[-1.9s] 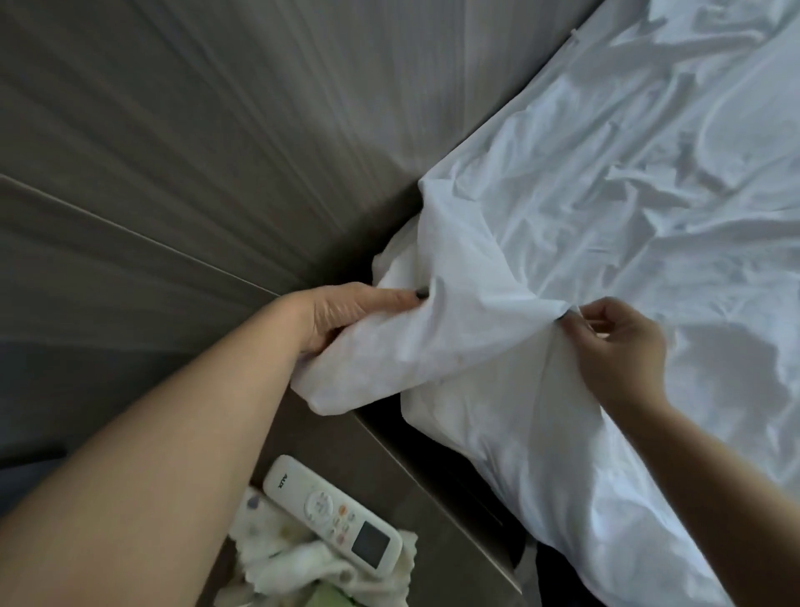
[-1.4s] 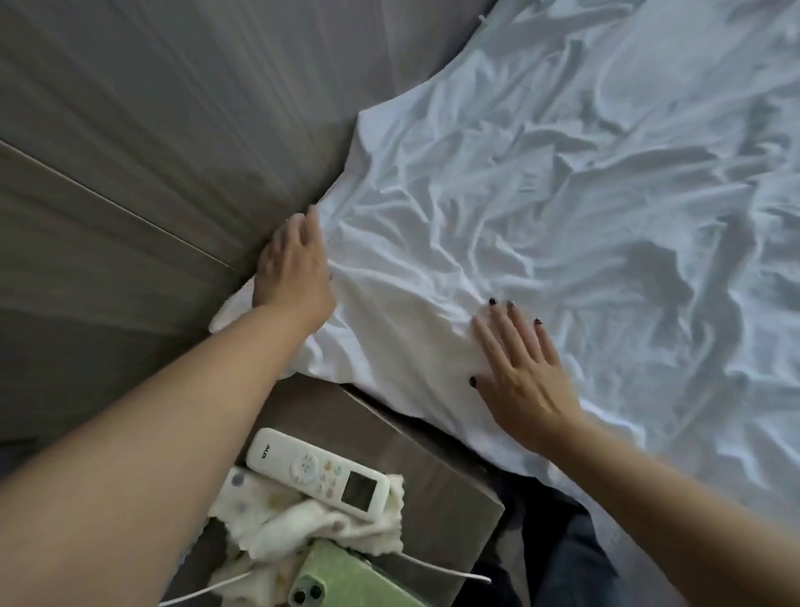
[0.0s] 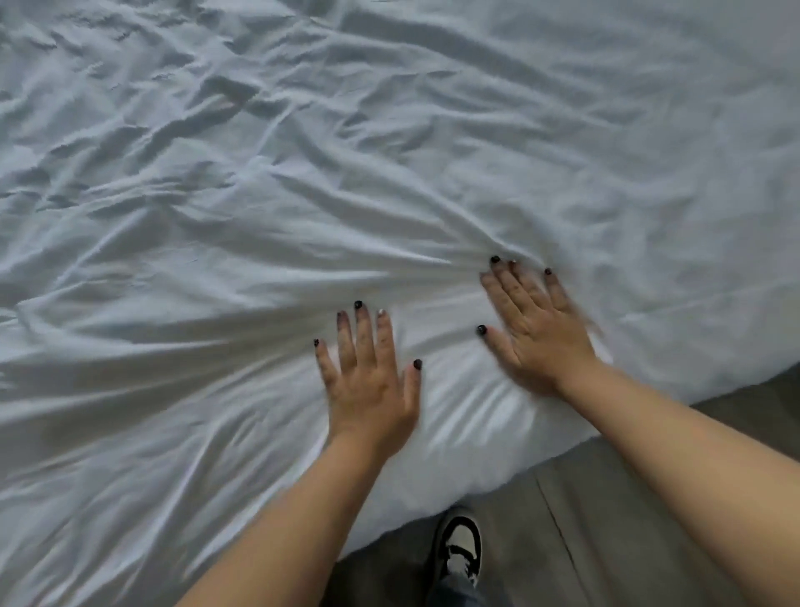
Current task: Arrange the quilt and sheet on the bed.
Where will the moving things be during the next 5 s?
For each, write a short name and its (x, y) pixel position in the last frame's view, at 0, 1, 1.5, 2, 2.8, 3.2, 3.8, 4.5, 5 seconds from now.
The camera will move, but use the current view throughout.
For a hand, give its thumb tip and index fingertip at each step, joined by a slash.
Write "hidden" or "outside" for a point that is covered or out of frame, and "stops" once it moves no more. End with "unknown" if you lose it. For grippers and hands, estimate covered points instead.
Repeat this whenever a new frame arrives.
white quilt: (375, 238) (722, 70) outside outside outside outside outside hidden hidden
left hand: (412, 363)/(375, 314) outside/(782, 164) outside outside outside unknown
right hand: (484, 323)/(491, 273) outside outside outside outside outside outside outside outside

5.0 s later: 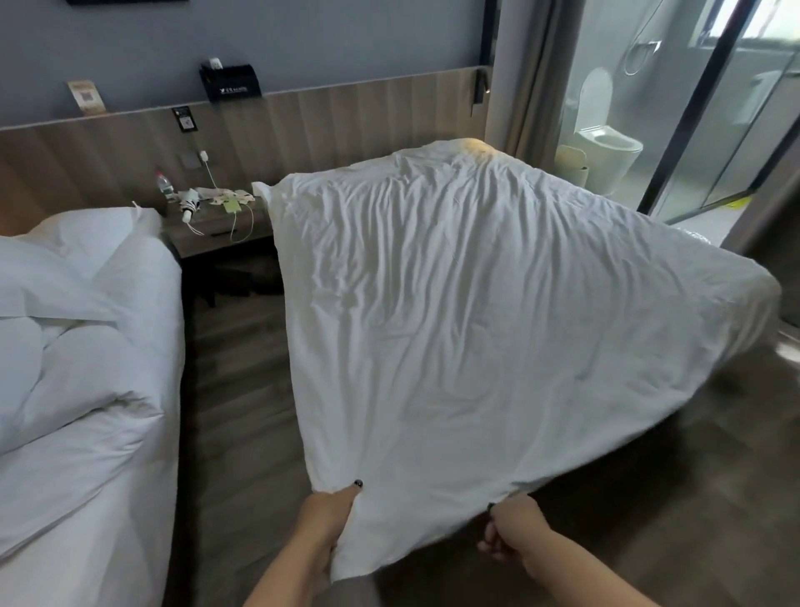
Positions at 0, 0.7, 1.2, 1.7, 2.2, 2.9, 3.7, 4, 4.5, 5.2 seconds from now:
white quilt: (488, 313) (490, 293) (596, 240) (614, 211) (615, 232) (576, 301) (576, 324) (571, 321) (584, 313) (594, 308)
left hand: (364, 486)/(344, 500) (386, 430)/(377, 444) (522, 323)/(518, 320) (624, 263)/(608, 260) (646, 291)/(622, 298) (578, 402)/(577, 403) (583, 403)/(579, 410) (579, 422)/(580, 446) (582, 340)/(560, 328) (597, 348)/(570, 341)
right hand: (491, 518)/(488, 527) (436, 466)/(428, 449) (590, 369)/(584, 373) (676, 276)/(671, 282) (681, 313)/(673, 319) (617, 329)/(620, 322) (643, 339)/(645, 347) (641, 354)/(641, 357) (605, 303)/(613, 312) (645, 348)/(660, 357)

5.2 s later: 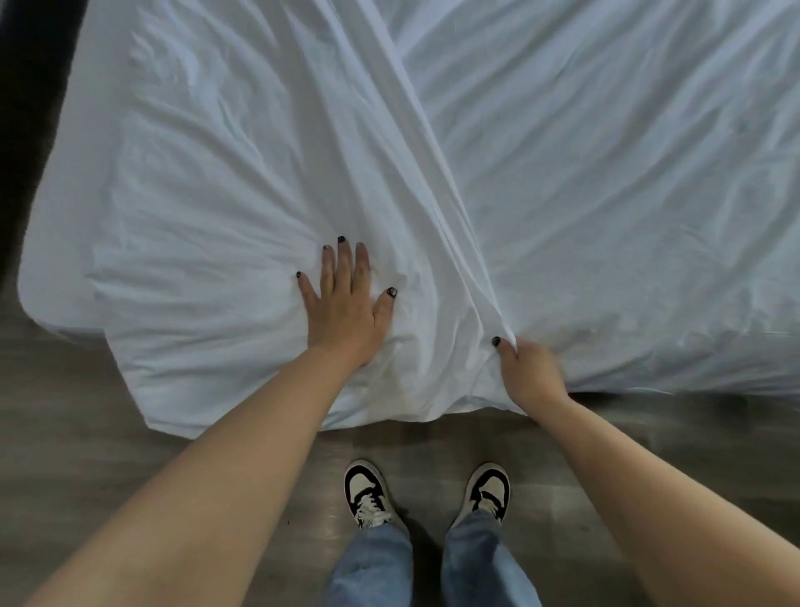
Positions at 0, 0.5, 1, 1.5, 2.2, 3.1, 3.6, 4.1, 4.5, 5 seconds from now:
white quilt: (462, 200) outside outside outside outside outside outside outside outside outside
left hand: (386, 289)/(354, 246) (197, 280)/(157, 204) unknown
right hand: (501, 337)/(502, 370) (341, 299)/(355, 245) outside outside outside outside outside outside outside outside

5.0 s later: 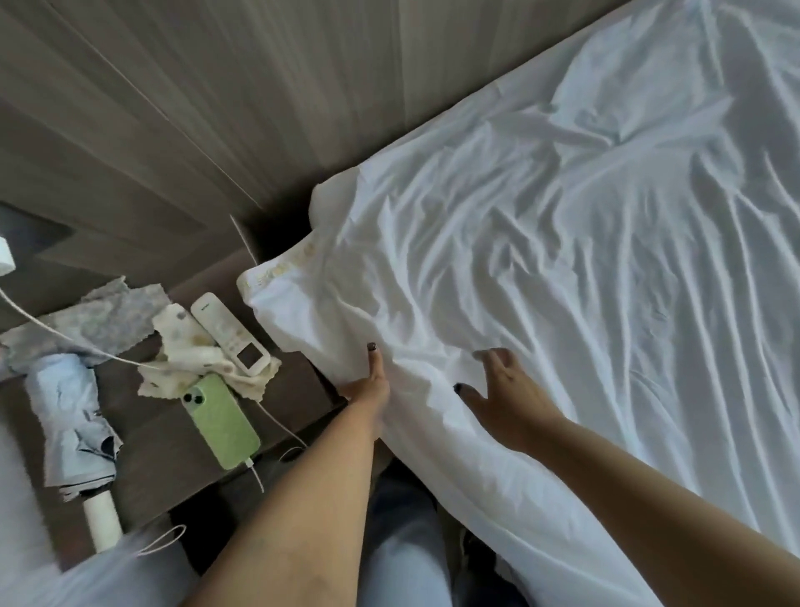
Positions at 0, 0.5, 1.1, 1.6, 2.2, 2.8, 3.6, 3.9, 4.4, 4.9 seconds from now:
white quilt: (575, 275) (565, 256) (732, 183) outside (703, 161) (670, 182) (693, 183) (790, 230) outside outside
left hand: (371, 345)/(351, 384) (378, 331)/(373, 343) (525, 172)/(519, 152) (504, 175)/(469, 133) (536, 136)/(533, 123) (526, 115)/(510, 124) (554, 120)/(559, 66) (700, 275)/(688, 238) outside outside
right hand: (459, 380)/(476, 348) (424, 379)/(441, 346) (564, 279)/(569, 272) (748, 226)/(741, 225) (750, 137)/(745, 140) (716, 127)/(782, 137) (708, 186)/(737, 187) (784, 308)/outside outside outside

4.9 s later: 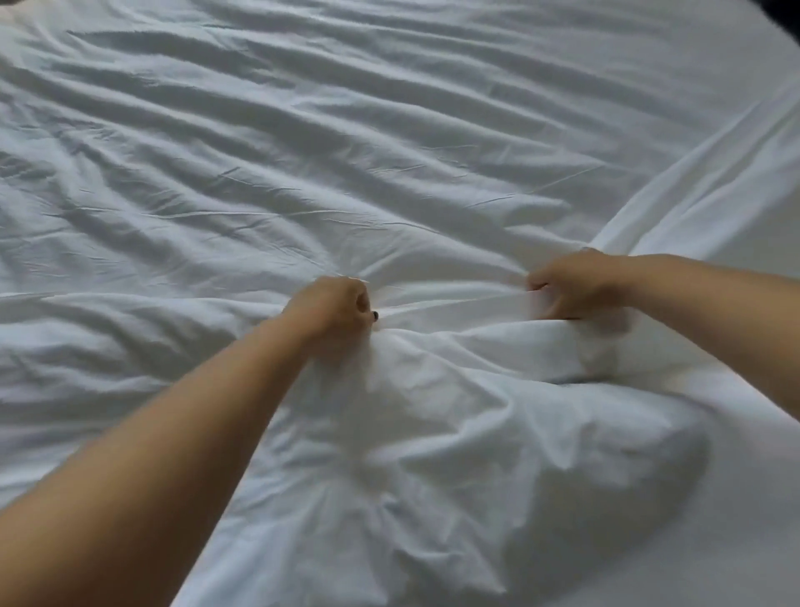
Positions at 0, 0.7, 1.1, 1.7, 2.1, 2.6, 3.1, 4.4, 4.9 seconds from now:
white quilt: (400, 275) (388, 248) (318, 276) (290, 287) (434, 267) (663, 217) (697, 198) (770, 165) outside
left hand: (376, 310)/(367, 311) (312, 184)/(272, 152) (231, 273)/(225, 247) (331, 383)/(294, 346) (429, 405)/(368, 368) (708, 315)/(645, 280) (701, 306)/(645, 269) outside/(792, 248) outside
right hand: (523, 322)/(535, 303) (528, 134)/(539, 105) (402, 258)/(406, 220) (379, 396)/(392, 343) (556, 335)/(576, 278) (758, 283)/(741, 239) (779, 282)/(769, 237) outside outside

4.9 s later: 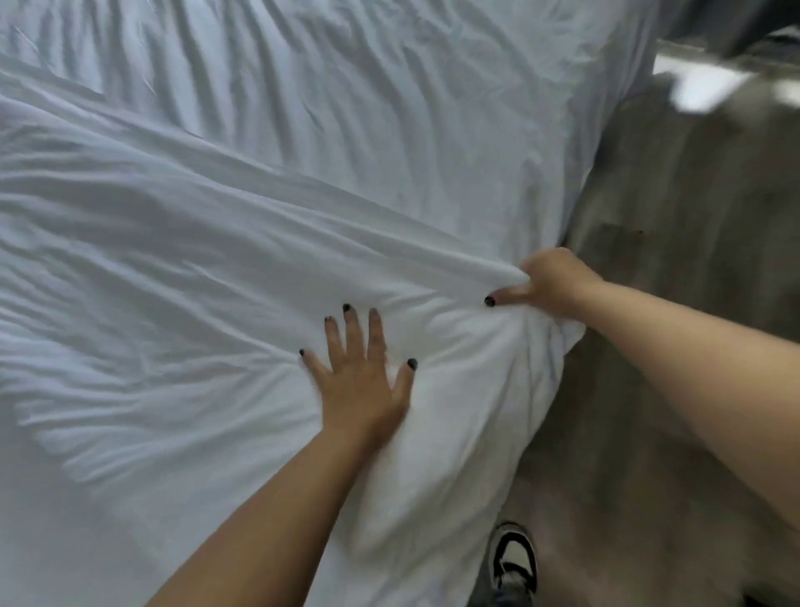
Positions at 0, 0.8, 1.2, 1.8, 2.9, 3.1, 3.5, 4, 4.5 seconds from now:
white quilt: (325, 238) (349, 314) (299, 335) (270, 393) (332, 391) (332, 391) (339, 344) (315, 278) (406, 138)
left hand: (408, 358)/(370, 309) (469, 429)/(452, 374) (257, 491)/(192, 482) (282, 599)/(287, 560) outside outside (258, 458)/(209, 443) (313, 383)/(256, 376) (472, 169)/(426, 162)
right hand: (484, 299)/(526, 298) (562, 381)/(575, 400) (339, 405)/(335, 349) (430, 516)/(451, 514) outside (511, 594)/(502, 591) (268, 419)/(254, 381) (389, 264)/(379, 225) (488, 110)/(473, 85)

